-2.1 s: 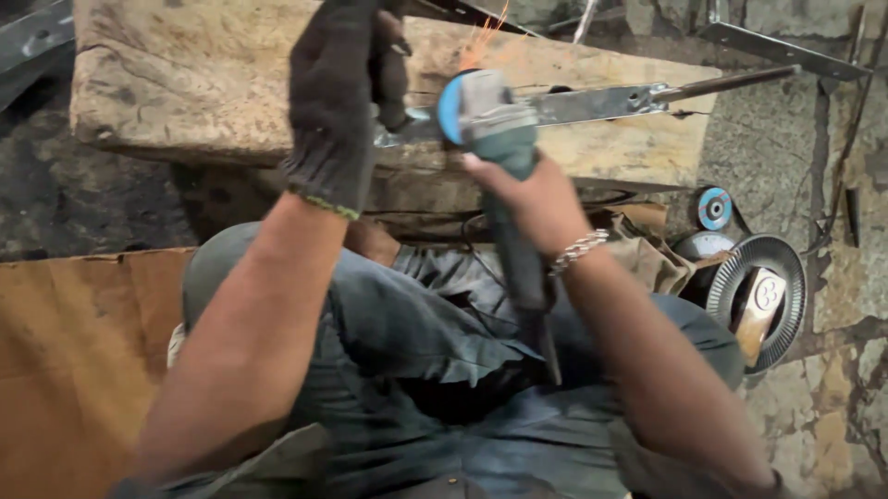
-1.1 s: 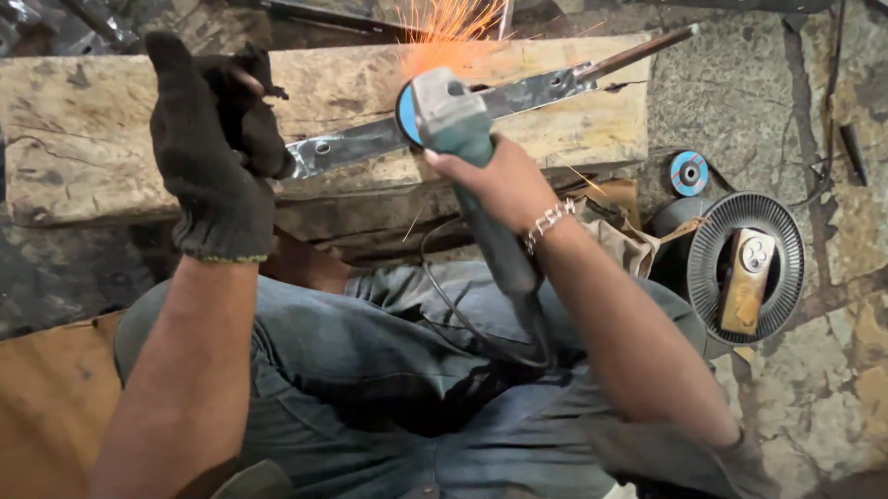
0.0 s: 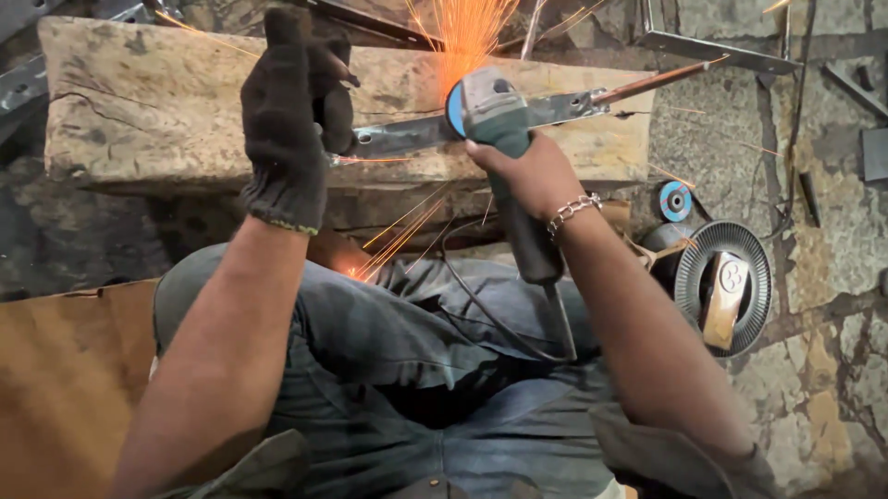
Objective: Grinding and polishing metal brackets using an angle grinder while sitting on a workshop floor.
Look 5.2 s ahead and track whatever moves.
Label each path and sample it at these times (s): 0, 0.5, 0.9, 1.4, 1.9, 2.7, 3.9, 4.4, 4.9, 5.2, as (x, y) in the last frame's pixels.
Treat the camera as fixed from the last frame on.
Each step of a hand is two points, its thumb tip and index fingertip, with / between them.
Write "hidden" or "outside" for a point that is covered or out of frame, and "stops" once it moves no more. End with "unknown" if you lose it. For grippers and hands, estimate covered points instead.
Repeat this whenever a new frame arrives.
teal angle grinder with blue disc: (511, 166) (516, 169) (527, 170) (517, 167) (526, 166) (530, 175) (660, 238) (748, 253) (775, 282) (777, 286)
flat steel bracket with two rods: (465, 125) (467, 127) (470, 130) (462, 125) (460, 128) (456, 131) (466, 131) (497, 128) (460, 131) (467, 140)
left hand: (269, 30)/(334, 79) (271, 28)/(332, 70) (283, 31)/(337, 78) (275, 37)/(328, 67) (272, 30)/(328, 75) (267, 30)/(328, 79) (222, 4)/(280, 61) (406, 61)/(384, 15) (656, 162)/(631, 149) (656, 230)/(617, 222)
right hand: (476, 151)/(513, 148) (483, 149)/(510, 153) (490, 151)/(519, 149) (478, 154)/(514, 148) (484, 153)/(522, 144) (505, 151)/(525, 172) (723, 222)/(656, 208) (799, 288)/(734, 227) (811, 327)/(765, 264) (817, 330)/(772, 266)

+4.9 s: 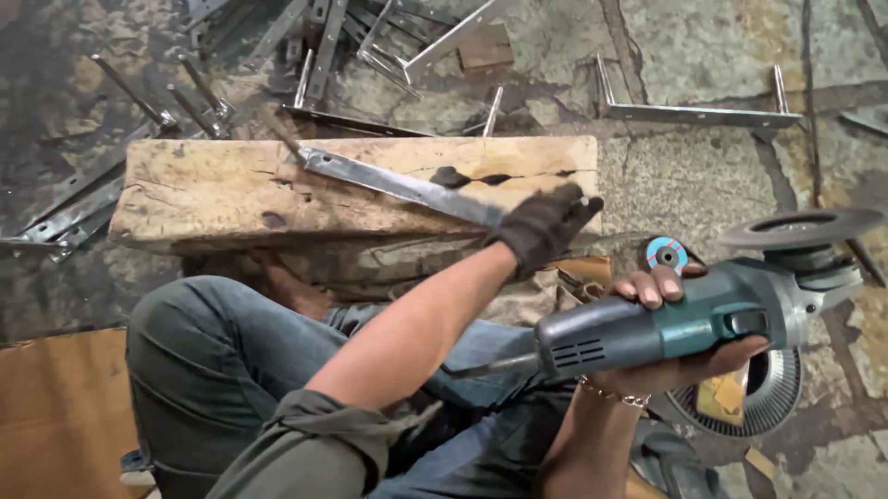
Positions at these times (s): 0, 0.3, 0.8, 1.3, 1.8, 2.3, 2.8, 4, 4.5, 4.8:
teal angle grinder with blue disc: (708, 312) (712, 316) (686, 310) (636, 277) (605, 253) (588, 255) (520, 256) (438, 232) (464, 234) (431, 241)
flat steel bracket with two rods: (423, 193) (407, 196) (491, 174) (448, 169) (437, 154) (444, 191) (423, 191) (386, 186) (389, 194) (394, 196)
left hand: (600, 206)/(585, 197) (581, 264)/(561, 261) (465, 185)/(464, 172) (342, 142)/(364, 165) (350, 156)/(368, 168) (336, 142)/(363, 156) (315, 133)/(356, 145) (307, 132)/(339, 151) (307, 139)/(340, 146) (310, 142)/(341, 156)
right hand: (759, 361)/(690, 292) (768, 365)/(699, 294) (745, 357)/(685, 291) (692, 303)/(625, 258) (647, 268)/(603, 225) (629, 264)/(581, 228) (539, 225)/(520, 241) (411, 224)/(435, 241) (431, 227)/(477, 225) (397, 245)/(450, 229)

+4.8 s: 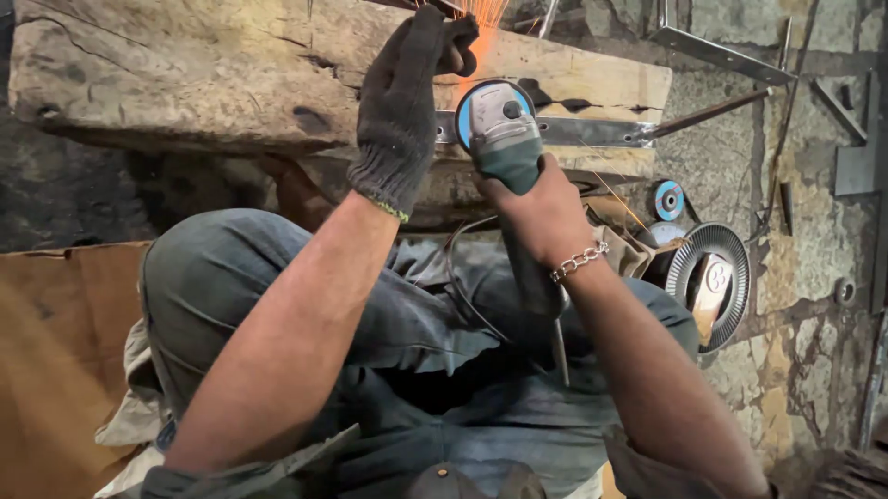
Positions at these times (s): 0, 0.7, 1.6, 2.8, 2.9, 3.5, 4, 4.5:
teal angle grinder with blue disc: (513, 180) (518, 174) (572, 190) (646, 210) (633, 214) stops
flat steel bracket with two rods: (527, 130) (502, 131) (511, 130) (544, 134) (562, 134) (516, 143) (513, 136) (523, 132)
left hand: (420, 21)/(451, 53) (418, 16)/(438, 59) (418, 24)/(435, 60) (291, 9)/(325, 2) (424, 48)/(407, 1) (422, 75)/(398, 64) (404, 70)/(392, 64) (414, 66)/(404, 69)
right hand: (482, 183)/(526, 166) (484, 173)/(531, 159) (572, 157)/(554, 185) (692, 224)/(630, 177) (680, 224)/(615, 174) (667, 231)/(614, 180) (672, 223)/(623, 174) (675, 220)/(621, 171)

